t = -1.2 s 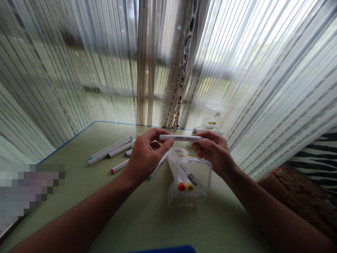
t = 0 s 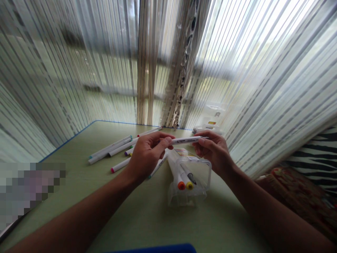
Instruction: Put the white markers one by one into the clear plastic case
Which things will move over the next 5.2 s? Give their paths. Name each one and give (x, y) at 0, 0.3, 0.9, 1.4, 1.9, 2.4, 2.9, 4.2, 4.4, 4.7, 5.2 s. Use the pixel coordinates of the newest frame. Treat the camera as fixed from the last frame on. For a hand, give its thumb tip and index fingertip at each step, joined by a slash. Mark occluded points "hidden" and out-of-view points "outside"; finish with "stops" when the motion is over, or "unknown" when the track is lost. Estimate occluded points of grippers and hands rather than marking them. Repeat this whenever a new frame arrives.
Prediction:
left hand: (174, 140)/(176, 141) (178, 142)/(177, 141) (181, 146)/(177, 143) (183, 150)/(180, 143) (181, 145)/(178, 144) (180, 148)/(179, 144) (182, 149)/(179, 143) (181, 147)/(178, 143) (182, 150)/(179, 143) (182, 148)/(179, 143) (182, 146)/(181, 143)

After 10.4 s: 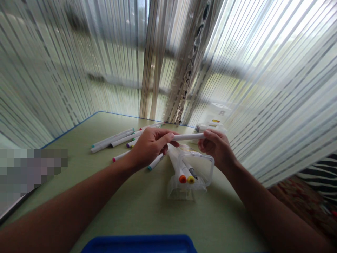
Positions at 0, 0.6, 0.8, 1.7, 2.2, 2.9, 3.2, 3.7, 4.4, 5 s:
left hand: (177, 136)/(181, 137) (182, 142)/(178, 142) (182, 142)/(177, 142) (178, 139)/(180, 139) (176, 136)/(180, 135) (174, 133)/(178, 134) (175, 135)/(178, 134) (180, 140)/(176, 138) (179, 138)/(179, 136) (174, 133)/(179, 133)
right hand: (203, 132)/(203, 141) (200, 136)/(202, 144) (200, 136)/(202, 143) (202, 134)/(203, 142) (203, 133)/(203, 140) (202, 131)/(199, 134) (200, 134)/(198, 134) (197, 138)/(197, 135) (199, 134)/(198, 134) (200, 133)/(199, 137)

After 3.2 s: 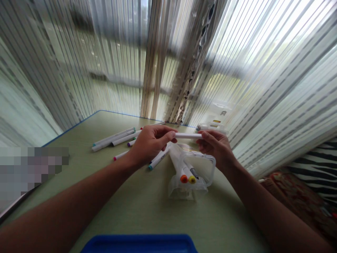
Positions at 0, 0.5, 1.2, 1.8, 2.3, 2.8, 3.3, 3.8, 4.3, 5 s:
left hand: (177, 134)/(180, 134) (181, 140)/(177, 137) (180, 137)/(181, 135) (176, 133)/(180, 132) (176, 132)/(180, 133) (180, 139)/(178, 138) (181, 141)/(177, 140) (179, 138)/(178, 139) (177, 135)/(180, 134) (175, 132)/(180, 132)
right hand: (201, 133)/(199, 134) (199, 138)/(199, 135) (201, 134)/(199, 134) (201, 133)/(200, 137) (203, 131)/(202, 139) (202, 134)/(201, 141) (198, 138)/(197, 135) (199, 137)/(198, 136) (201, 133)/(199, 136) (203, 132)/(201, 139)

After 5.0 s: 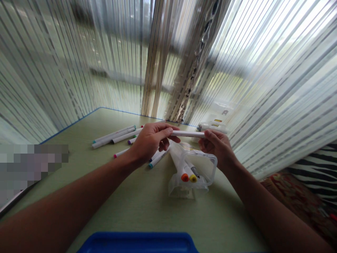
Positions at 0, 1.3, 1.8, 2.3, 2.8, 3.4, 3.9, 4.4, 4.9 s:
left hand: (176, 131)/(181, 131) (177, 132)/(180, 134) (183, 140)/(179, 138) (184, 141)/(180, 141) (182, 137)/(182, 137) (178, 134)/(181, 136) (174, 130)/(178, 132) (178, 132)/(179, 131) (178, 131)/(176, 132)

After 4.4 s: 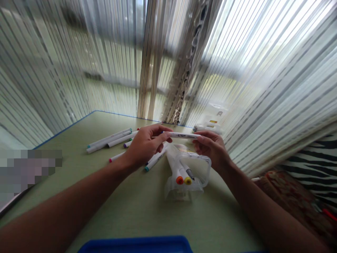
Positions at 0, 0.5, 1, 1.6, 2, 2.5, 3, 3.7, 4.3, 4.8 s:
left hand: (173, 135)/(174, 134) (173, 134)/(172, 134) (171, 135)/(171, 135) (170, 135)/(171, 135) (171, 134)/(172, 135) (171, 134)/(172, 135) (171, 135)/(171, 135) (171, 135)/(172, 135) (174, 138)/(173, 136) (179, 142)/(179, 137)
right hand: (197, 138)/(195, 135) (196, 137)/(193, 136) (196, 137)/(193, 137) (195, 138)/(193, 138) (195, 139)/(193, 138) (194, 142)/(192, 138) (194, 141)/(192, 139) (193, 141)/(192, 139) (191, 141)/(189, 139) (191, 143)/(189, 141)

